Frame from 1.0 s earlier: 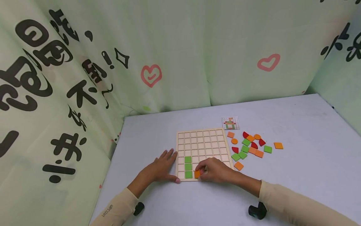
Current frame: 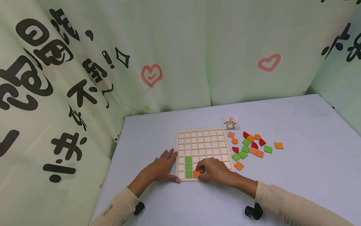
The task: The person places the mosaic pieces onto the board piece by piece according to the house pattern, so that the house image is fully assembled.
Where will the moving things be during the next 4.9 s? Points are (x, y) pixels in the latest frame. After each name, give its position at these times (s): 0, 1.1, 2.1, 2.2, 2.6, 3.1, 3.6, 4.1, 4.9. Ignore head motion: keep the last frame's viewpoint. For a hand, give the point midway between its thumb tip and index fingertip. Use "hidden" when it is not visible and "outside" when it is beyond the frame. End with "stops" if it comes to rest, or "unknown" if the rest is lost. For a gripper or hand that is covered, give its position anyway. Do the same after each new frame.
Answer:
right hand: (202, 173) (202, 172) (211, 170) (216, 167) (235, 161) (241, 164) (241, 165) (239, 165) (236, 164)

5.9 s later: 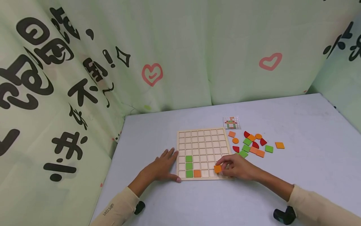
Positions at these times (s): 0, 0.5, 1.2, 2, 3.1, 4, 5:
orange square tile: (218, 169) (210, 171) (205, 173) stops
right hand: (222, 168) (214, 170) (210, 172) (210, 172) (234, 156) (239, 155) (237, 155)

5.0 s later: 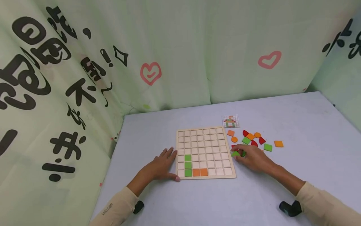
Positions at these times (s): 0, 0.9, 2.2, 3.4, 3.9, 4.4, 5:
green square tile: (235, 154) (228, 158) (215, 169) (212, 172) stops
right hand: (236, 153) (230, 158) (218, 169) (216, 171) (218, 167) (240, 151) (243, 151)

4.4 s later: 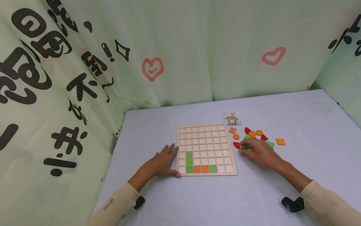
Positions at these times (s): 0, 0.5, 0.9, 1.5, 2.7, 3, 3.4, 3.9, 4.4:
green square tile: (244, 150) (244, 150) (244, 150) (240, 152) (220, 159) (215, 160) (212, 161) stops
right hand: (242, 149) (245, 149) (244, 150) (240, 151) (224, 158) (220, 159) (217, 160) stops

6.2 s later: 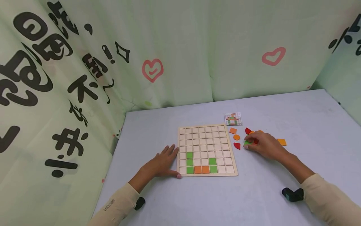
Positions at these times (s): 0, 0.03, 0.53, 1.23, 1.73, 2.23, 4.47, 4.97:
green square tile: (247, 144) (247, 144) (247, 145) (243, 144) (234, 148) (228, 151) (212, 154) (211, 154)
right hand: (248, 144) (248, 144) (247, 145) (244, 144) (236, 148) (230, 151) (215, 153) (215, 153)

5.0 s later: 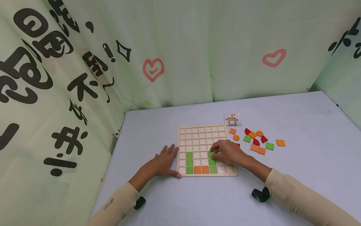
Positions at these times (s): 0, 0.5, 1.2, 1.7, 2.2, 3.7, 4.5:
red quarter-circle tile: (247, 131) (247, 131) (247, 131) (247, 131) (247, 131) (237, 133) (205, 145)
right hand: (214, 153) (217, 153) (233, 142) (244, 134) (250, 129) (239, 133) (210, 143)

